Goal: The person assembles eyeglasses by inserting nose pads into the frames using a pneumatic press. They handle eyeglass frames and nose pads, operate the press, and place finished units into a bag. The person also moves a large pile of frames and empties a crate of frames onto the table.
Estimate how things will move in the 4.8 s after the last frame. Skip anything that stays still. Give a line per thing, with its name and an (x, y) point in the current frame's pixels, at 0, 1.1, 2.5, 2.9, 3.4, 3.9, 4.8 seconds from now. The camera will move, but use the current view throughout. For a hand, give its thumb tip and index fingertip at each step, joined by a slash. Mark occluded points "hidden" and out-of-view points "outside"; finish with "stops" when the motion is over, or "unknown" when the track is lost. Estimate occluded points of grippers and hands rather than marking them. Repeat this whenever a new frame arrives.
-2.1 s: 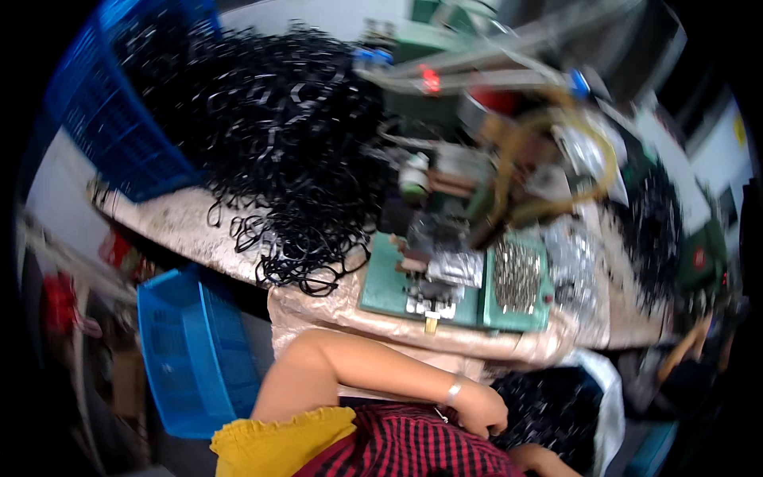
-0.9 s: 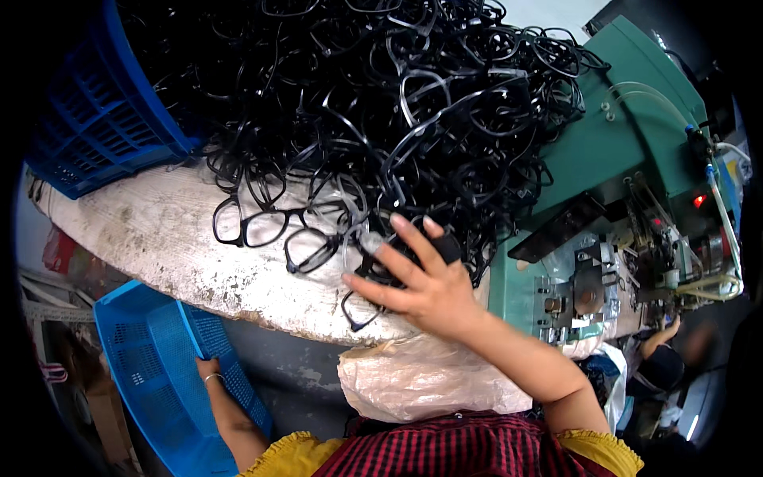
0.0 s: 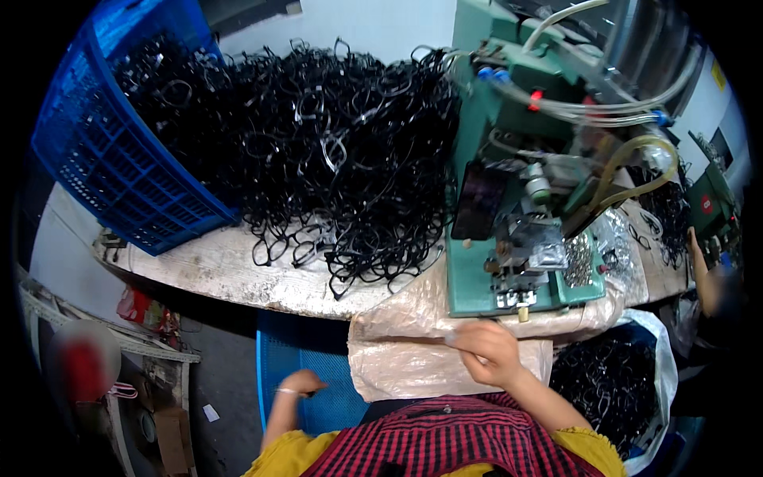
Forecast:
empty light blue plastic crate: (308, 372) (355, 386) stops
black eyeglass frame: hidden (356, 190) (402, 350) stops
black eyeglass frame: hidden hidden hidden (330, 131) (414, 260) (517, 207) (552, 293)
left hand: (331, 382)/(323, 387) (371, 185)/(383, 187) (339, 212)/(337, 196) (325, 125)/(328, 112) (391, 221)/(400, 222) (510, 182)/(514, 199) (546, 295)/(550, 305)
right hand: (465, 342)/(452, 339) (592, 297)/(597, 288) (575, 254)/(575, 248) (589, 286)/(591, 280) (547, 238)/(554, 220) (551, 245)/(553, 217) (585, 247)/(583, 239)

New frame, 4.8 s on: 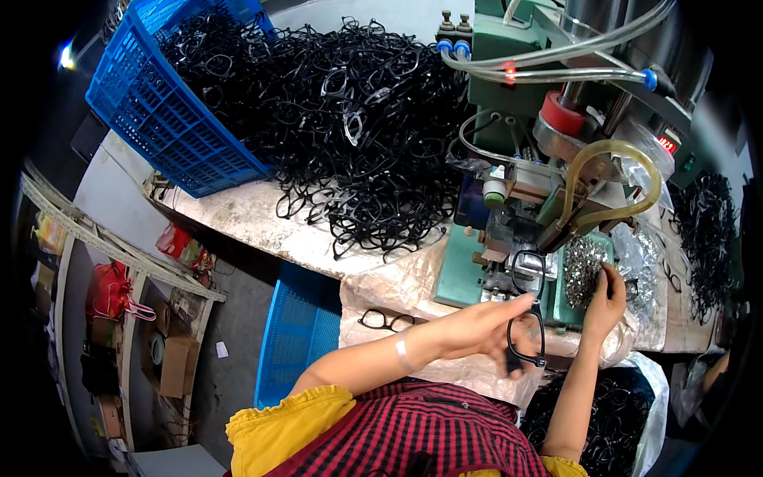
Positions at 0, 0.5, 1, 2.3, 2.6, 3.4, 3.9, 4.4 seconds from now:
black eyeglass frame: hidden hidden (345, 205) (522, 311) (527, 309) (523, 309) (523, 309) hidden
black eyeglass frame: hidden hidden hidden hidden hidden hidden (410, 222) (481, 172)
left hand: (525, 309)/(531, 323) (371, 221)/(375, 218) (360, 217)/(363, 208) (532, 292)/(538, 307) (530, 296)/(536, 329) (415, 249)/(418, 238) (402, 223)/(401, 204) (476, 184)/(481, 179)
right hand: (604, 277)/(605, 268) (583, 282)/(586, 274) (574, 299)/(580, 284) (594, 271)/(599, 269) (602, 276)/(603, 270) (587, 291)/(589, 285) (550, 248)/(568, 226) (541, 247)/(566, 217)

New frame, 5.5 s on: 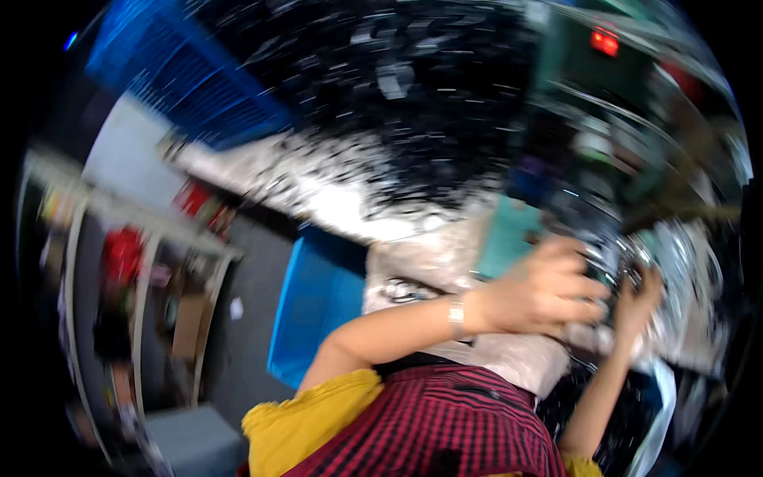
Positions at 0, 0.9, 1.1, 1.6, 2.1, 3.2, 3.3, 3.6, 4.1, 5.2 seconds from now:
black eyeglass frame: hidden (275, 203) (292, 196) (281, 205) (433, 197) (568, 295) (568, 295) (568, 295) (568, 295) hidden
black eyeglass frame: hidden hidden hidden hidden hidden hidden hidden (267, 170) (326, 167) (570, 291)
left hand: (576, 316)/(594, 312) (281, 182)/(268, 183) (305, 187)/(294, 184) (284, 195)/(284, 196) (417, 184)/(422, 178) (368, 211)/(361, 195) (326, 188)/(316, 175) (285, 176)/(281, 179) (320, 161)/(318, 154) (553, 306)/(573, 297)
right hand: (632, 278)/(642, 266) (638, 266)/(640, 259) (626, 256)/(628, 246) (622, 309)/(624, 302) (592, 237)/(617, 216) (635, 276)/(637, 269) (635, 276)/(635, 268) (624, 254)/(626, 246) (616, 296)/(622, 284) (619, 268)/(626, 260)

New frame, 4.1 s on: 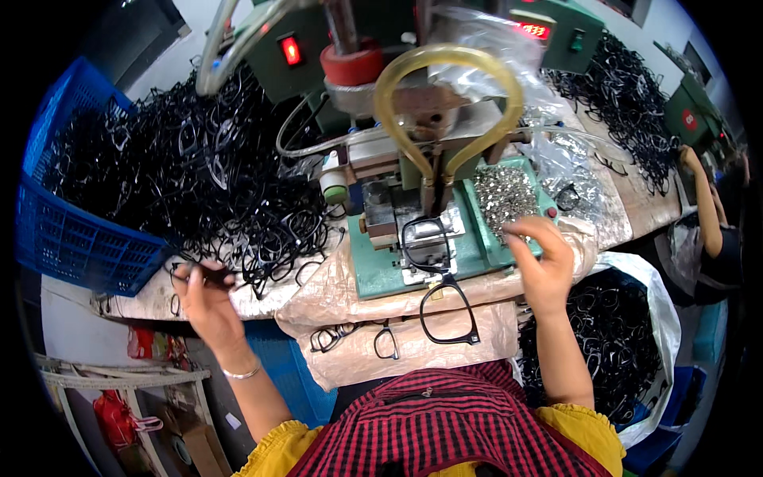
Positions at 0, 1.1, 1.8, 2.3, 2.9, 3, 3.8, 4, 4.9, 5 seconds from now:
black eyeglass frame: (200, 274) (441, 273) (437, 282) (437, 282) (437, 282) (437, 282) hidden hidden hidden hidden
black eyeglass frame: hidden hidden hidden (154, 283) (294, 267) (273, 262) (441, 276) stops
left hand: (193, 272)/(190, 266) (435, 294)/(448, 276) (176, 272)/(161, 266) (151, 287)/(144, 284) (275, 245)/(298, 247) (261, 240)/(284, 239) (450, 258)/(463, 272) (453, 255)/(467, 277) (249, 223)/(245, 215) (250, 196)/(244, 185)
right hand: (513, 241)/(512, 228) (512, 210)/(516, 199) (511, 192)/(508, 181) (556, 251)/(559, 243) (444, 205)/(461, 168) (443, 208)/(459, 168) (516, 202)/(522, 199) (507, 201)/(510, 194) (545, 242)/(546, 233) (543, 248)/(545, 239)

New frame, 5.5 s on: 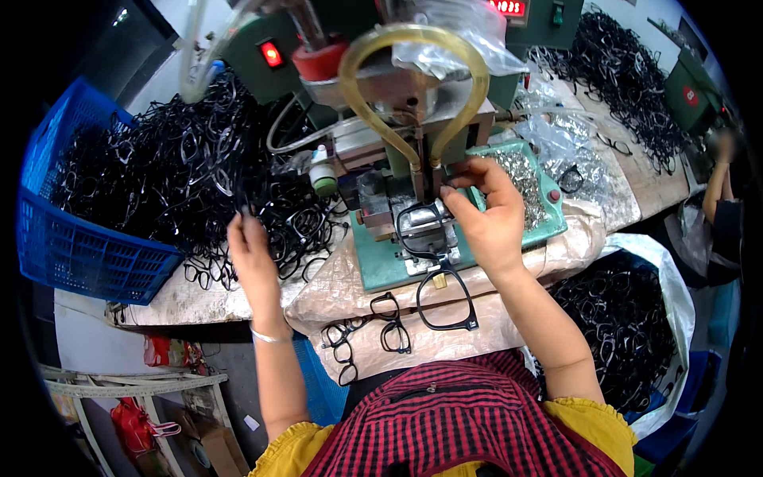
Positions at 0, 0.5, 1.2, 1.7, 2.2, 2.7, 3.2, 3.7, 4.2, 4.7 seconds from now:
black eyeglass frame: (248, 209) (302, 232) (440, 268) (437, 266) (437, 266) (437, 266) hidden hidden hidden hidden
black eyeglass frame: hidden hidden hidden hidden hidden (265, 247) (327, 254) (434, 265) (428, 268) (428, 268)
left hand: (247, 218)/(256, 212) (287, 215)/(322, 215) (450, 241)/(469, 265) (355, 206)/(345, 199) (266, 185)/(257, 174) (260, 230)/(271, 231) (325, 237)/(360, 258) (452, 236)/(463, 256) (348, 219)/(334, 204) (326, 230)/(307, 221)
right hand: (445, 191)/(455, 165) (456, 224)/(457, 167) (526, 182)/(527, 178) (507, 183)/(503, 173) (554, 238)/(556, 233) (445, 195)/(463, 163) (459, 226)/(460, 181) (523, 185)/(523, 176) (527, 194)/(525, 186) (543, 209)/(544, 200)

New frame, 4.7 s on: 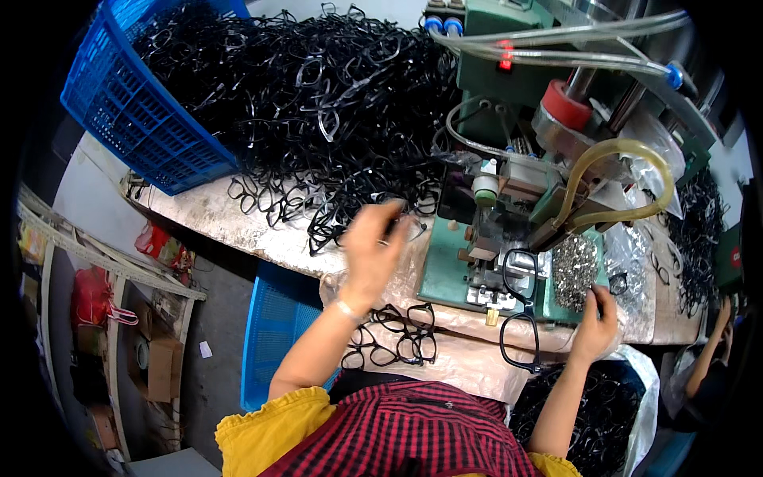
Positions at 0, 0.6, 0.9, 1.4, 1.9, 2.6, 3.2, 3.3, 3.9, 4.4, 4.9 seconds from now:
black eyeglass frame: hidden (313, 221) (302, 205) (519, 310) (524, 309) (521, 308) (521, 308) (521, 308) hidden hidden hidden
black eyeglass frame: hidden hidden hidden hidden hidden hidden hidden hidden (341, 84) (352, 149) (325, 98)
left hand: (414, 223)/(398, 205) (323, 229)/(308, 224) (301, 188)/(305, 204) (525, 275)/(536, 304) (534, 277)/(550, 288) (436, 221)/(429, 211) (376, 197)/(371, 189) (376, 199)/(369, 191) (351, 66)/(354, 73) (348, 140)/(356, 138) (322, 90)/(324, 71)
right hand: (591, 296)/(594, 289) (543, 247)/(561, 229) (540, 247)/(560, 218) (571, 279)/(579, 272) (602, 271)/(602, 264) (580, 268)/(582, 260) (558, 252)/(570, 237) (548, 245)/(567, 229) (544, 277)/(567, 236) (576, 290)/(583, 286) (586, 277)/(586, 272)

